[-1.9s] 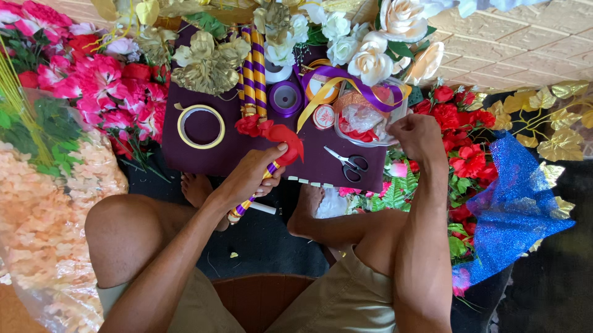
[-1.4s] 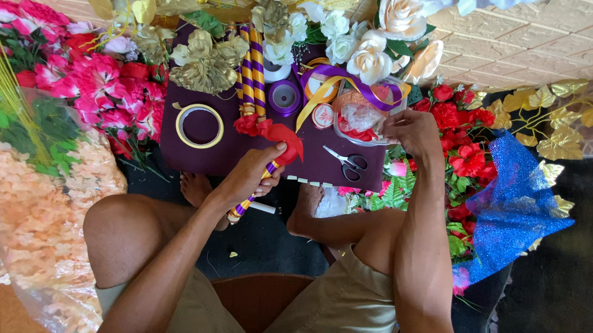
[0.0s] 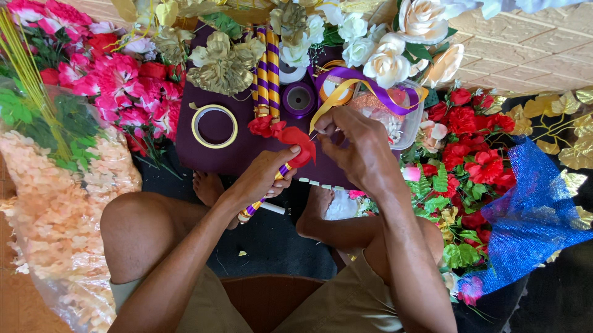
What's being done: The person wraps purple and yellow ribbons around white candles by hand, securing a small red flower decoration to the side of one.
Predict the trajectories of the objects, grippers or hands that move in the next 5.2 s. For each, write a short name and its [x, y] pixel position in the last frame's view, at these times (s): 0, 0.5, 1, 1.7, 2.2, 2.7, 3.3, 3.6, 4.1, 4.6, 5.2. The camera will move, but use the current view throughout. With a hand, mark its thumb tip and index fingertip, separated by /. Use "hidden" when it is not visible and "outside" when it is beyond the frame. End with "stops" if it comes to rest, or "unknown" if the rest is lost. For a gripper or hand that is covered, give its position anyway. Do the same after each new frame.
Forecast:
purple and yellow wrapped candle with red flower: [273, 180] [274, 182] [275, 186] [274, 184] [271, 186] [272, 180] [282, 173] [277, 165] [270, 85] [247, 73] [261, 65]
left hand: [280, 158]/[294, 171] [283, 159]/[297, 173] [285, 162]/[298, 177] [315, 182]/[288, 197] [314, 174]/[279, 193] [318, 211]/[304, 185] [317, 189]/[314, 182] [308, 188]/[322, 172] unknown
right hand: [322, 136]/[316, 126] [316, 150]/[305, 138] [319, 155]/[313, 147] [321, 172]/[316, 156] [319, 175]/[311, 158] [316, 134]/[308, 158] [312, 145]/[304, 160] [305, 149]/[295, 151] [284, 79]/[298, 84] [267, 75]/[282, 69] [270, 82]/[283, 93]

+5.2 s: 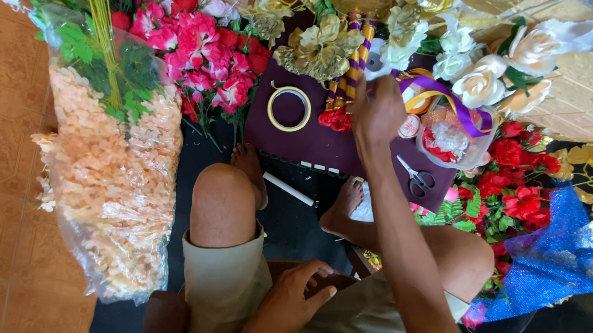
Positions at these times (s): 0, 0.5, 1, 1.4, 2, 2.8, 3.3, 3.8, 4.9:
white candle: [288, 189] [296, 178] [297, 172] [323, 241] [343, 149] [347, 163] [348, 145] [350, 144] [354, 146]
purple ribbon: [449, 94] [449, 94] [449, 94] [449, 94] [449, 94] [401, 78] [400, 97] [397, 128] [376, 109]
left hand: [334, 287]/[334, 272] [340, 290]/[336, 280] [339, 278]/[336, 267] [340, 220]/[343, 218] [332, 83]/[346, 100] [371, 105]/[370, 121] [371, 100]/[361, 102] [389, 128]/[378, 122] [373, 97]/[364, 132]
right hand: [361, 74]/[370, 88] [304, 210]/[312, 193] [312, 196]/[313, 191] [296, 239]/[307, 239] [359, 177]/[344, 167] [412, 75]/[407, 78] [404, 98]/[395, 113] [391, 134]/[387, 125] [384, 113]/[392, 110]

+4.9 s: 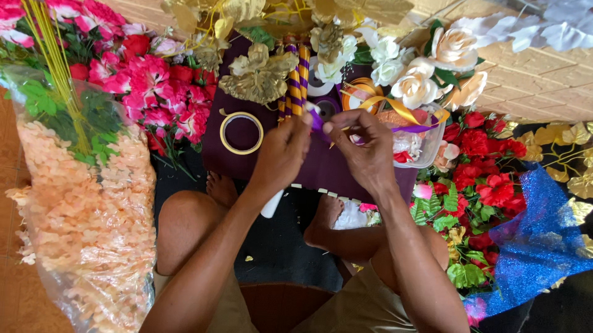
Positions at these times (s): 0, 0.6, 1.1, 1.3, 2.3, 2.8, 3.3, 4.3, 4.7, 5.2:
white candle: [288, 165] [267, 169] [254, 183] [253, 186] [254, 189] [257, 178] [279, 173] [291, 171] [295, 175] [294, 177]
purple ribbon: [320, 125] [321, 138] [310, 147] [312, 147] [311, 145] [339, 145] [324, 151] [331, 155] [331, 164] [326, 164]
small piece of tape: hidden hidden [273, 180] [270, 183] [273, 179] [304, 153] [329, 141] [331, 144] [326, 146] hidden
left hand: [309, 115]/[311, 148] [281, 106]/[291, 130] [265, 129]/[273, 149] [263, 136]/[266, 151] [262, 141]/[263, 154] [277, 133]/[280, 153] [305, 134]/[310, 151] [320, 147]/[318, 154] [325, 154]/[323, 163] [325, 153]/[323, 165]
right hand: [324, 128]/[331, 125] [272, 184]/[274, 181] [272, 178]/[281, 190] [270, 189]/[272, 181] [272, 180]/[271, 178] [304, 156]/[308, 153] [332, 146]/[334, 140] [334, 148]/[336, 138] [329, 150]/[329, 140] [329, 149]/[329, 140]

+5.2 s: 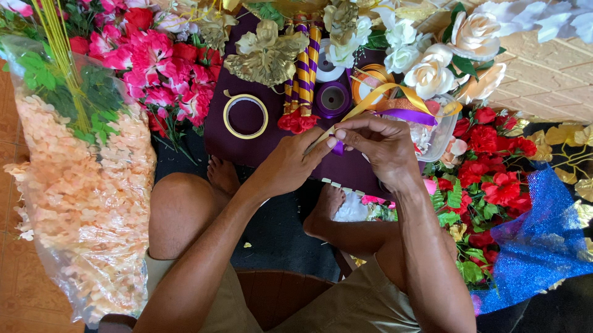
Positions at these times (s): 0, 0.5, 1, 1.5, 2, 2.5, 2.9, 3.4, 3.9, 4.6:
white candle: [298, 164] [299, 163] [307, 169] [304, 174] [307, 178] [310, 181] [310, 182] [296, 167] [304, 169] [309, 176]
purple ribbon: [339, 146] [338, 145] [339, 152] [339, 147] [342, 150] [343, 152] [343, 152] [329, 128] [331, 129] [333, 136]
left hand: [332, 140]/[329, 153] [332, 142]/[327, 151] [336, 135]/[332, 158] [335, 126]/[332, 150] [336, 127]/[333, 150] [332, 129]/[339, 145] [329, 127]/[340, 144] [308, 101]/[318, 134] [322, 107]/[323, 140] [324, 112]/[331, 129]
right hand: [336, 135]/[337, 126] [336, 135]/[336, 116] [340, 141]/[337, 127] [336, 139]/[331, 126] [337, 142]/[334, 124] [337, 141]/[333, 123] [336, 140]/[331, 124] [338, 140]/[338, 152] [330, 131]/[331, 147] [329, 136]/[324, 134]

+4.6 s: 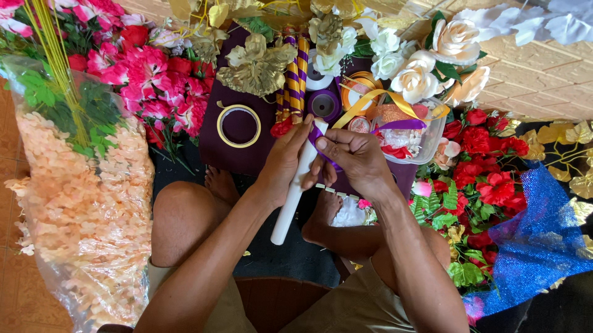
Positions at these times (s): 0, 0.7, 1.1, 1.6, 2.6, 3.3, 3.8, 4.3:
white candle: [299, 182] [299, 170] [302, 173] [312, 164] [309, 171] [309, 160] stops
purple ribbon: [321, 143] [319, 135] [322, 136] [333, 148] [323, 137] stops
left hand: [310, 120]/[319, 136] [306, 125]/[315, 155] [309, 121]/[320, 156] [321, 124]/[332, 167] [308, 120]/[316, 164] [317, 125]/[318, 166] [309, 123]/[315, 165] [310, 119]/[320, 167]
right hand: [317, 143]/[312, 142] [317, 139]/[317, 141] [320, 138]/[322, 142] [327, 139]/[321, 140] [325, 139]/[326, 147] [321, 135]/[318, 134] [324, 137]/[322, 141] [325, 138]/[325, 143]

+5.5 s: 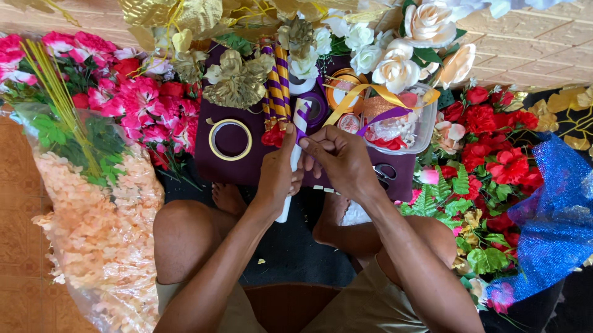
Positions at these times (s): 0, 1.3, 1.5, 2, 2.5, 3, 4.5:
white candle: [293, 161] [296, 162] [292, 157] [296, 158] [304, 157] [298, 153] [302, 151]
left hand: [293, 127]/[303, 168] [294, 129]/[303, 172] [290, 123]/[299, 168] [289, 124]/[301, 170] [305, 130]/[315, 170] [293, 129]/[304, 168] [306, 139]/[314, 166]

